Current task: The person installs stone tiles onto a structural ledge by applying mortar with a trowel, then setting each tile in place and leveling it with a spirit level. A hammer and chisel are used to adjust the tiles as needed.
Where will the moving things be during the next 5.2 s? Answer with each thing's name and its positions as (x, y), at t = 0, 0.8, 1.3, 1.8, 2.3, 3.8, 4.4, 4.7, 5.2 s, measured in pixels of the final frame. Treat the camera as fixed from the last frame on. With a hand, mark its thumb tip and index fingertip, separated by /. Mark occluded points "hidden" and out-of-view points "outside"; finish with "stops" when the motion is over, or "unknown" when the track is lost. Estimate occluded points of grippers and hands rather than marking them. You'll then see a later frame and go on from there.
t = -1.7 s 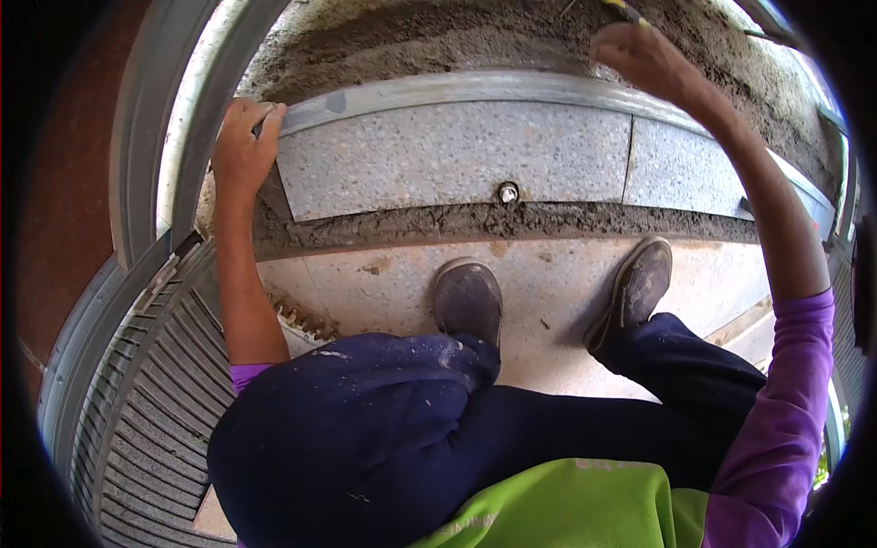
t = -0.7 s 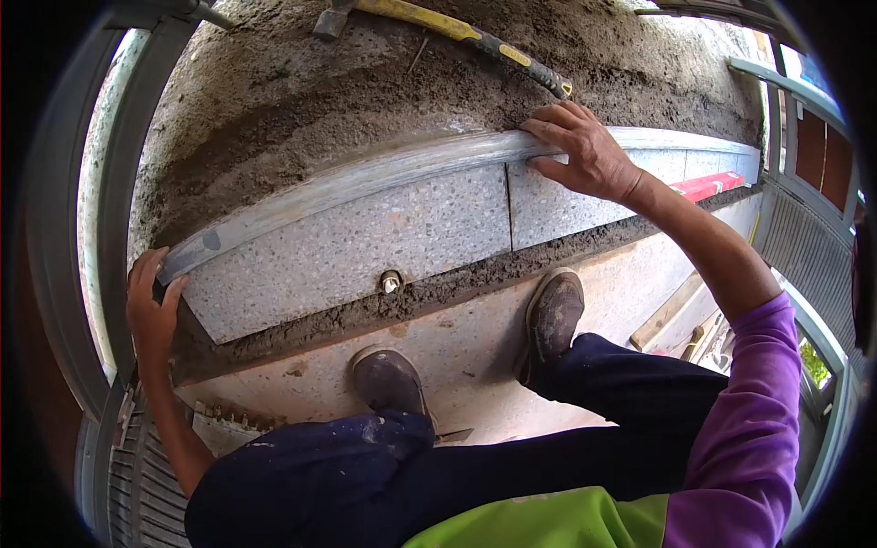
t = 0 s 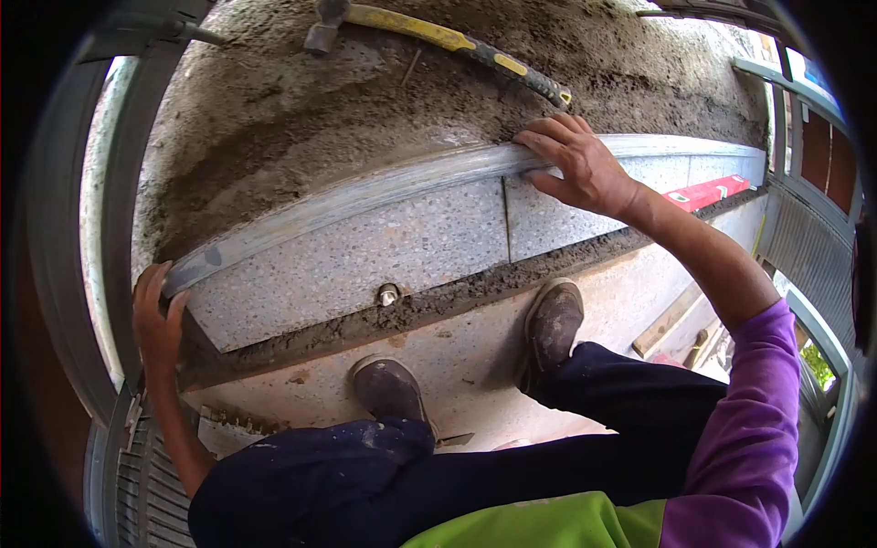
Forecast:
long metal straightedge: (477, 163) (452, 154) stops
wooden plank: (667, 318) (667, 318) (667, 318) (680, 307) (665, 132) (134, 219) (53, 288) (42, 362) (42, 325)
left hand: (180, 295)/(166, 263) (697, 178)/(662, 180) (680, 307)/(670, 288) (662, 174)/(632, 147) unknown
right hand: (539, 175)/(522, 134) (633, 308)/(616, 293) (623, 321)/(611, 329) (650, 329)/(648, 337) (714, 287)/(739, 258) (269, 205)/(246, 161) (295, 202)/(292, 178) (302, 199)/(300, 177) (298, 191)/(297, 173)

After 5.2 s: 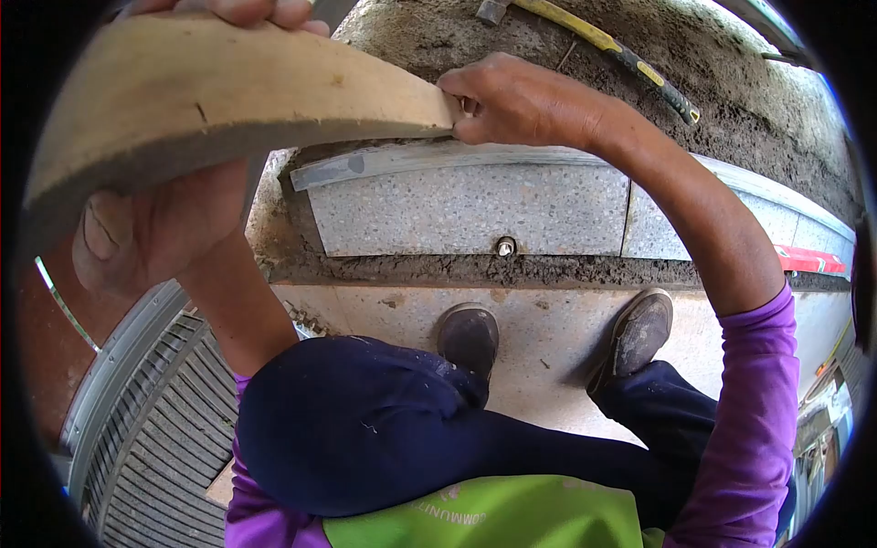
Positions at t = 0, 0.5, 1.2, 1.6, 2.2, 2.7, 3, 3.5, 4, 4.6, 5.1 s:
yellow-handled hammer: (596, 37) (596, 37) (588, 27) (536, 69) (555, 70) (559, 69) (553, 77) (541, 80) (547, 77) (523, 70) (561, 34)
wooden plank: (226, 93) (220, 136) (232, 214) (235, 205) (228, 208) (233, 211) (226, 192) (209, 198) (218, 199) (260, 206) (224, 228)
left hand: (101, 272)/(127, 28) (171, 365)/(243, 48) (235, 436)/(274, 83) (177, 433)/(273, 18) (202, 407)/(330, 19) (182, 463)/(296, 20) (172, 455)/(309, 39) (177, 393)/(336, 46) (144, 324)/(311, 35) (145, 168)/(281, 95) (182, 105)/(308, 101)
right hand: (463, 118)/(464, 106) (471, 137)/(465, 119) (608, 48)/(609, 38) (563, 87)/(554, 58) (580, 93)/(570, 62) (583, 92)/(573, 65) (581, 97)/(568, 70) (564, 105)/(556, 75) (570, 96)/(561, 71) (585, 85)/(579, 93) (584, 54)/(580, 67)

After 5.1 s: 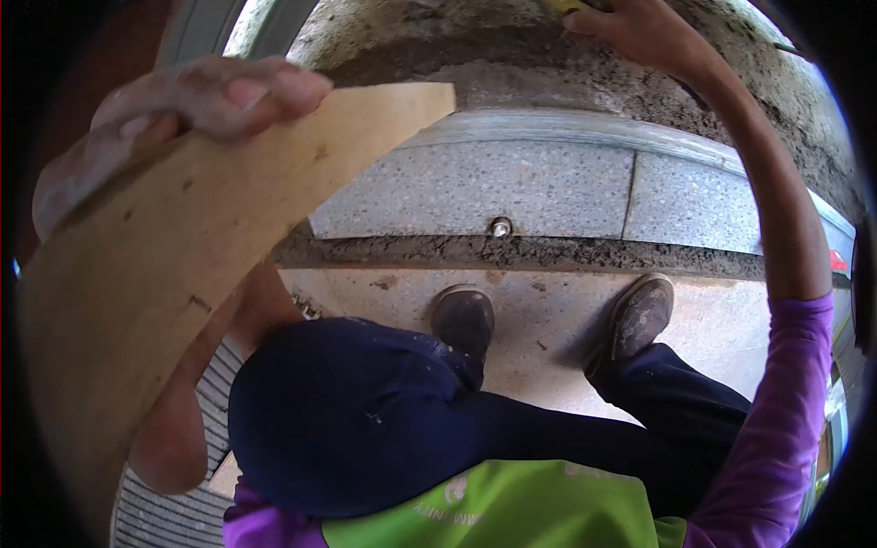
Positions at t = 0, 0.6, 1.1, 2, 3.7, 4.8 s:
yellow-handled hammer: (562, 5) (525, 42) (531, 29) (567, 17) hidden hidden
long metal straightedge: (608, 130) (608, 130) (608, 130) (608, 130) (608, 130) (636, 136)
wooden plank: (192, 233) (135, 250) (157, 310) (181, 276) (276, 309) (392, 324)
left hand: (119, 120)/(252, 92) (91, 204)/(264, 19) (114, 377)/(227, 50) (145, 459)/(162, 101) (296, 280)/(295, 268) (370, 173)/(368, 125)
right hand: (589, 26)/(584, 39) (571, 59)/(574, 72) (568, 51)/(559, 28) (572, 42)/(574, 51) (649, 28)/(652, 26) (758, 189)/(758, 154)

